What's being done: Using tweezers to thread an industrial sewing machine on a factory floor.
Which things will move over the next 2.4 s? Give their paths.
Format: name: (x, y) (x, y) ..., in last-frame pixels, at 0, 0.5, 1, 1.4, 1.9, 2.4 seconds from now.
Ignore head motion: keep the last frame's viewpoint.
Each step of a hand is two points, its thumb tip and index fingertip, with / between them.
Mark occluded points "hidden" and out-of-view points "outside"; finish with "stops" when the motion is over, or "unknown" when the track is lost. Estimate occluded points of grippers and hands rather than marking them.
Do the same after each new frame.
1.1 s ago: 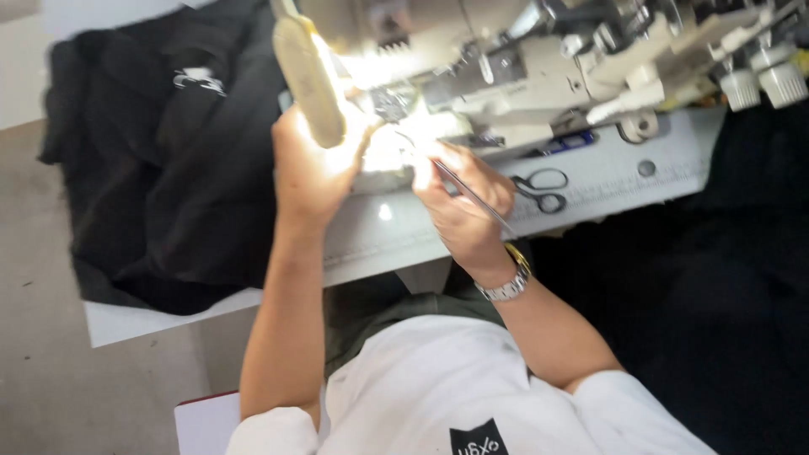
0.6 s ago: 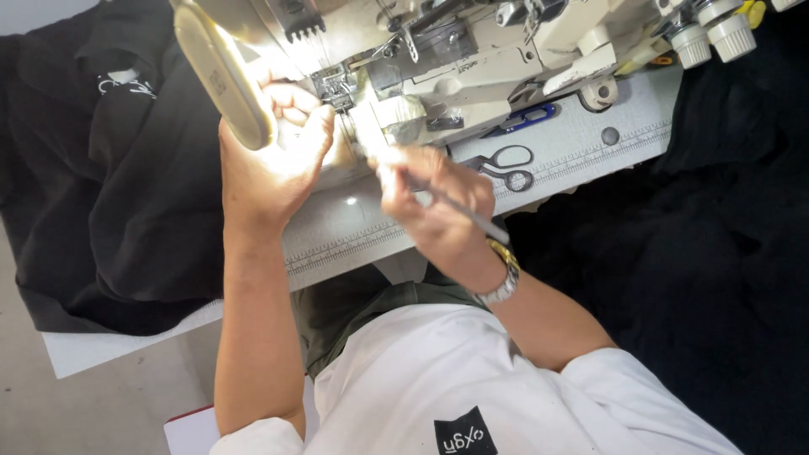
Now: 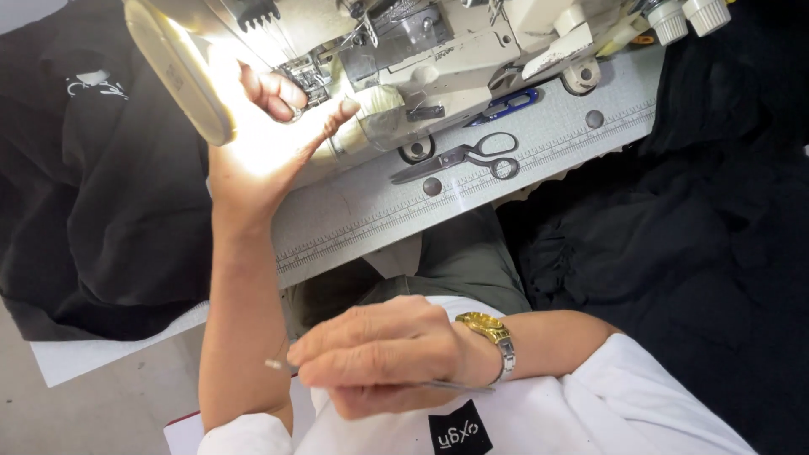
long metal tweezers: (417, 384) (446, 259) (383, 128) (379, 127) stops
left hand: (341, 102)/(269, 98) (290, 91)/(272, 93) (280, 91)/(279, 77) (280, 84)/(265, 103) (284, 92)/(274, 81) (284, 93)/(271, 83)
right hand: (326, 387)/(309, 371) (348, 221)/(332, 210) (338, 101)/(329, 91) (330, 94)/(324, 90) stops

